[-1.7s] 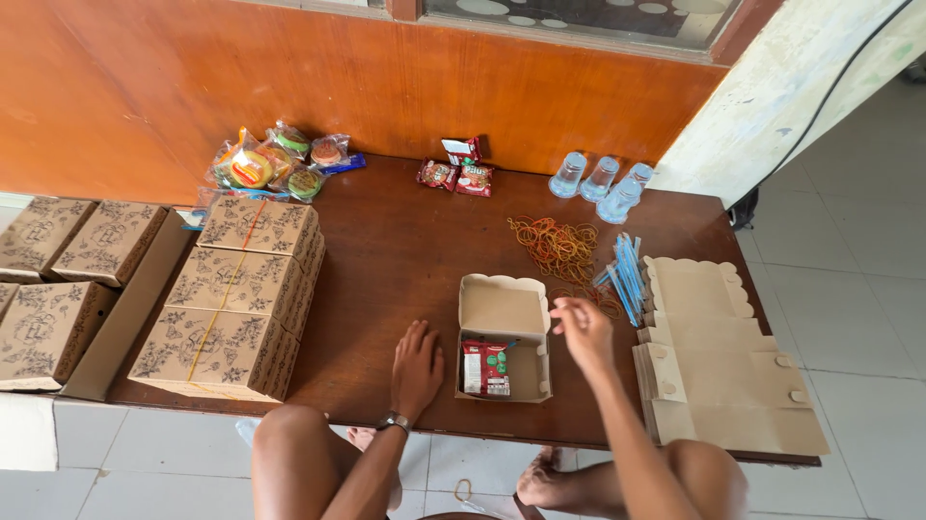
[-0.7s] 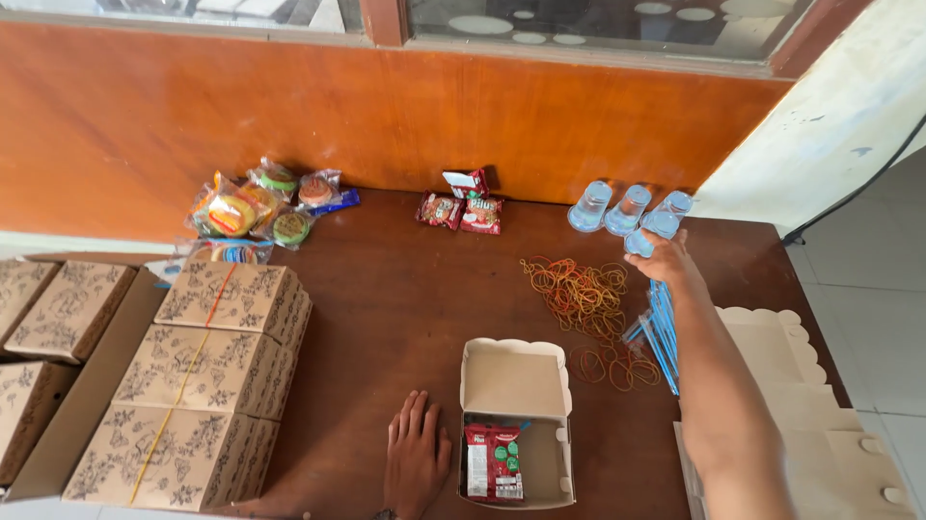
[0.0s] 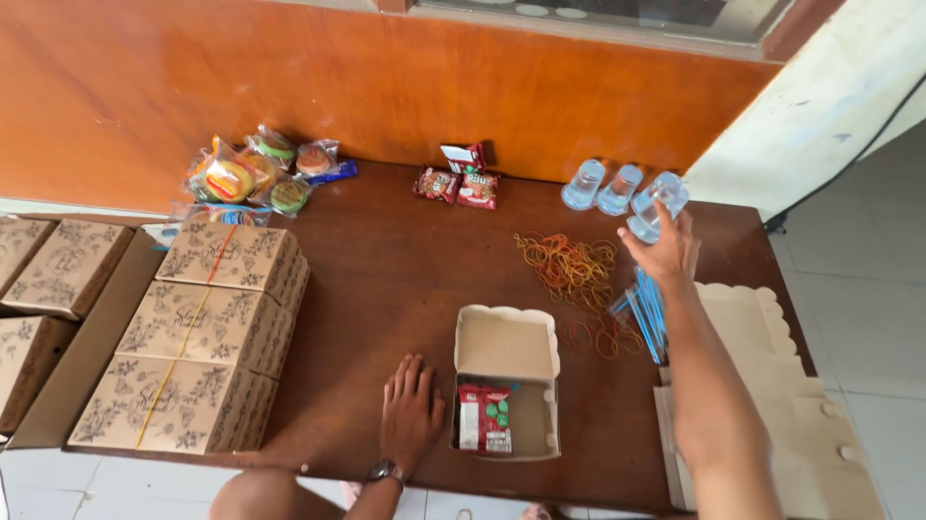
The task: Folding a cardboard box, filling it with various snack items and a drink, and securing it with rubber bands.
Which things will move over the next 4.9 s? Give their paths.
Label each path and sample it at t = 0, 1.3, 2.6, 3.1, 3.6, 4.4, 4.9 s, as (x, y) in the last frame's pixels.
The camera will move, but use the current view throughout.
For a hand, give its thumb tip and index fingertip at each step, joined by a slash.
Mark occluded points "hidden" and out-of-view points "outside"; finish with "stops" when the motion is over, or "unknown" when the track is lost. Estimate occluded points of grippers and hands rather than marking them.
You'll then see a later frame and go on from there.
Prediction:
sealed plastic water cup: (657, 208) (528, 410) (523, 430) (523, 435) (529, 457) stops
blue wrapped straw: hidden hidden hidden hidden hidden (655, 310) (648, 340)
left hand: (437, 393)/(433, 370) (484, 430)/(493, 407) (483, 421)/(490, 399) (473, 421)/(482, 400) (479, 415)/(481, 396) (477, 408)/(478, 392) (477, 407)/(479, 391)
right hand: (623, 230)/(655, 198) (531, 447)/(514, 395) (526, 444)/(522, 431) (519, 440)/(516, 435) (572, 359)/(573, 348) (652, 332)/(650, 330) (670, 332)/(666, 322)

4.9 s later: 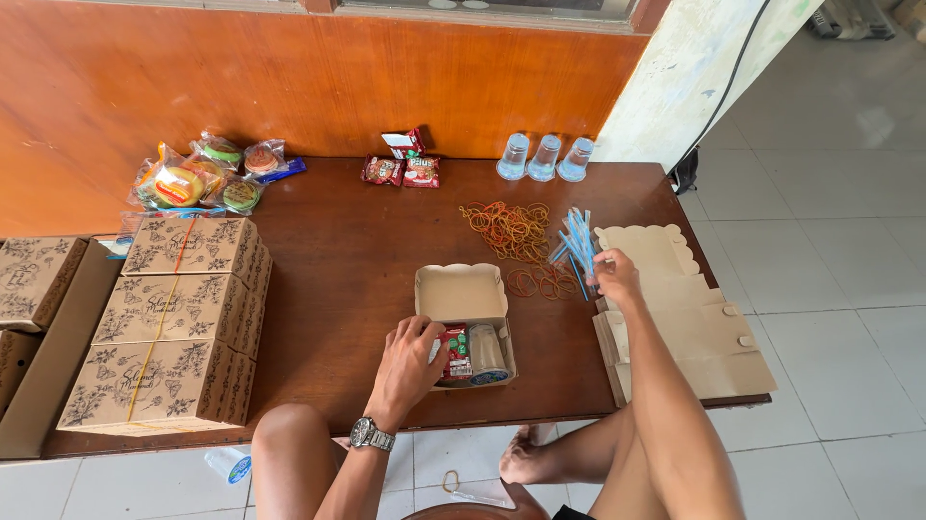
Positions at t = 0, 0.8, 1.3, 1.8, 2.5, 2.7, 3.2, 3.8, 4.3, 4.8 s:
blue wrapped straw: (582, 277) (456, 339) (461, 354) (462, 360) (449, 339) (448, 337) (459, 342) stops
left hand: (442, 349)/(442, 336) (410, 342)/(402, 318) (423, 315)/(415, 297) (417, 307)/(414, 291) (417, 306)/(417, 291) (414, 306)/(418, 291) (407, 301)/(426, 291) (426, 305)/(420, 288) (416, 303)/(422, 293) (425, 313)/(423, 309)
right hand: (599, 270)/(595, 263) (491, 336)/(477, 338) (478, 353)/(473, 343) (474, 356)/(474, 351) (472, 348)/(470, 345) (469, 343)/(466, 336) (515, 312)/(518, 282) (519, 299)/(519, 293) (519, 316)/(520, 300) (503, 337)/(514, 303)

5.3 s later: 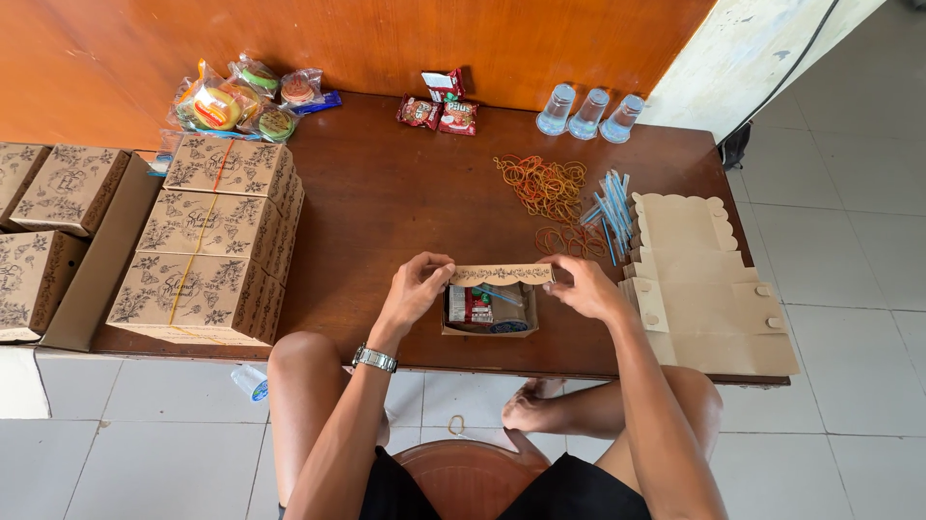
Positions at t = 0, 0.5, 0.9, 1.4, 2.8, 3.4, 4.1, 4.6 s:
left hand: (454, 269)/(453, 265) (446, 259)/(444, 253) (449, 285)/(447, 248) (430, 283)/(445, 264) (456, 307)/(438, 305) stops
right hand: (549, 288)/(541, 264) (557, 276)/(548, 252) (556, 276)/(548, 253) (546, 291)/(539, 265) (537, 312)/(543, 291) (532, 312)/(540, 296) (526, 306)/(531, 298) (524, 311)/(535, 297)

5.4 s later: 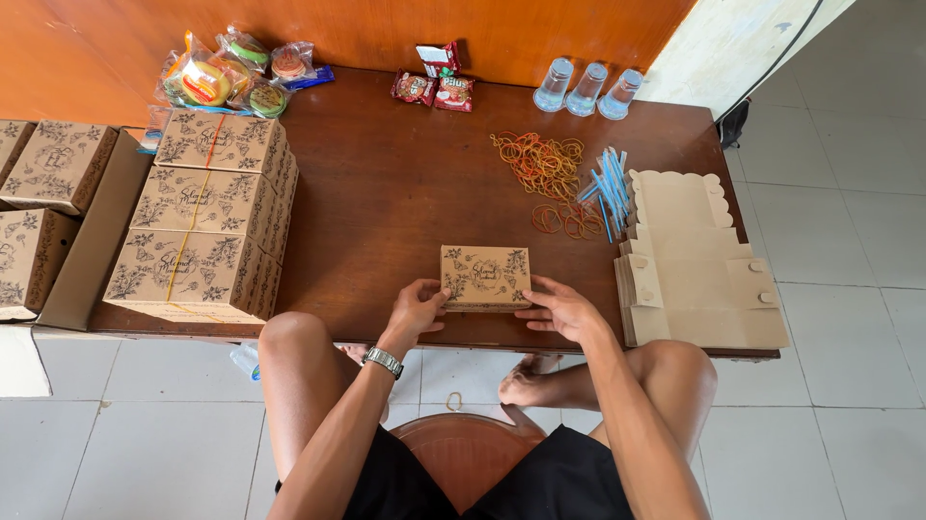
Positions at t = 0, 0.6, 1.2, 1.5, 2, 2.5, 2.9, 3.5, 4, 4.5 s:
left hand: (448, 290)/(438, 286) (472, 273)/(439, 239) (489, 292)/(460, 243) (491, 304)/(464, 247) (486, 310)/(472, 254) (482, 311)/(473, 257) (484, 309)/(483, 265) (484, 309)/(483, 266) (482, 315)/(482, 266) (479, 317)/(451, 242)
right hand: (520, 293)/(526, 277) (515, 270)/(543, 249) (477, 305)/(510, 249) (479, 308)/(512, 248) (478, 311)/(495, 256) (484, 311)/(496, 260) (484, 314)/(487, 266) (483, 312)/(489, 267) (485, 317)/(499, 260) (486, 312)/(531, 250)

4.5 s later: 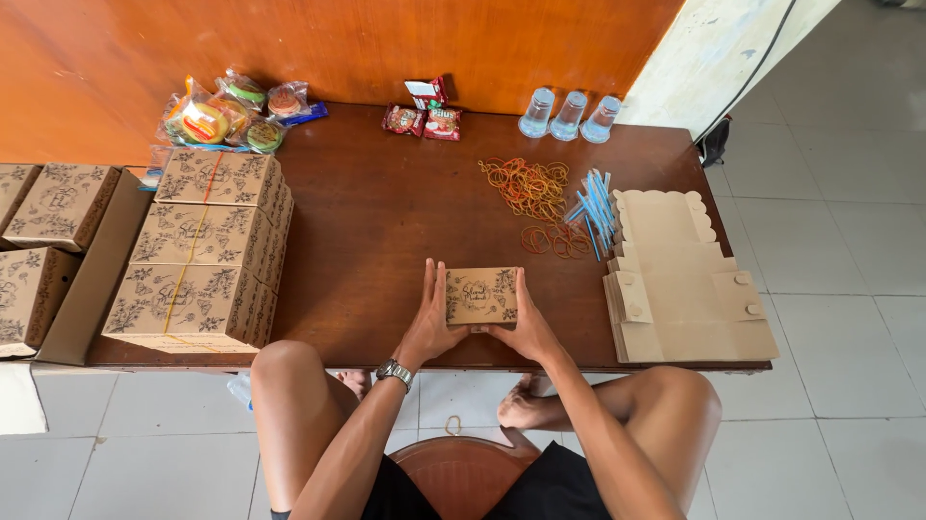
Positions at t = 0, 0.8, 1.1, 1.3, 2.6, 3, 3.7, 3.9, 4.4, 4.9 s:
orange rubber band: hidden hidden (544, 236) (562, 255) hidden hidden hidden hidden hidden hidden
left hand: (472, 334)/(442, 262) (466, 338)/(450, 268) (468, 338)/(454, 266) (480, 319)/(452, 252) (457, 306)/(431, 268) (463, 300)/(421, 272) (484, 302)/(440, 281) (478, 304)/(445, 278) (470, 296)/(454, 261) (466, 290)/(455, 259)
right hand: (478, 329)/(520, 267) (529, 251)/(530, 243) (551, 236)/(553, 229) (562, 262)/(571, 247) (547, 286)/(555, 273) (517, 302)/(536, 271) (506, 321)/(527, 269) (503, 317)/(522, 268) (521, 320)/(537, 254) (531, 311)/(543, 260)

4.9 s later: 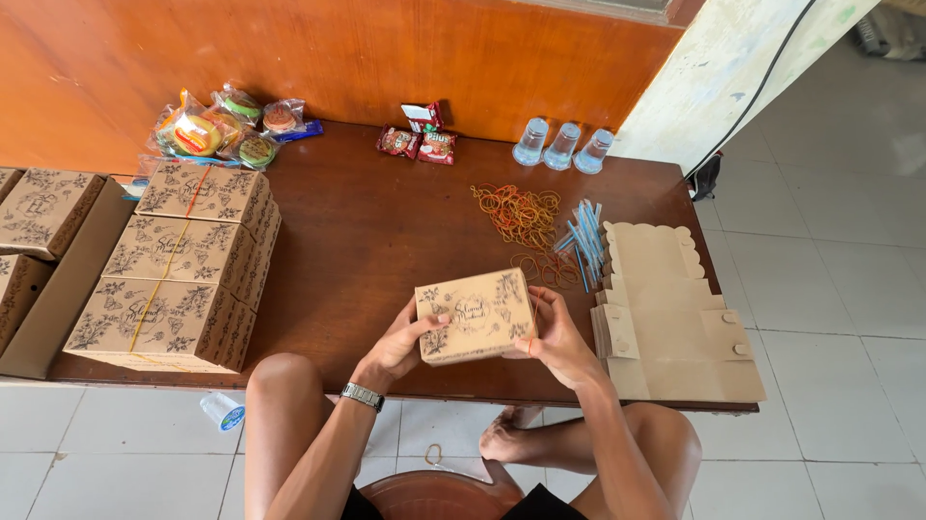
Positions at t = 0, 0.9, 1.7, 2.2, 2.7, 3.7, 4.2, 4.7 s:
printed cardboard snack box: (475, 316) (443, 421) (447, 426) (453, 426) (465, 389) (486, 362) (452, 310) (460, 316)
orange rubber band: hidden (485, 364) (471, 357) (474, 355) (495, 367) (505, 348) (457, 286) (469, 294)
left hand: (450, 319)/(442, 285) (468, 312)/(489, 347) (447, 348)/(431, 340) (463, 334)/(428, 335) (463, 348)/(421, 344) (465, 356)/(462, 299) (434, 300)/(437, 275) (445, 312)/(453, 278)
right hand: (516, 343)/(531, 291) (489, 419)/(466, 343) (496, 408)/(457, 341) (507, 408)/(467, 347) (523, 388)/(490, 319) (540, 352)/(513, 297) (535, 321)/(528, 279) (508, 310)/(511, 302)

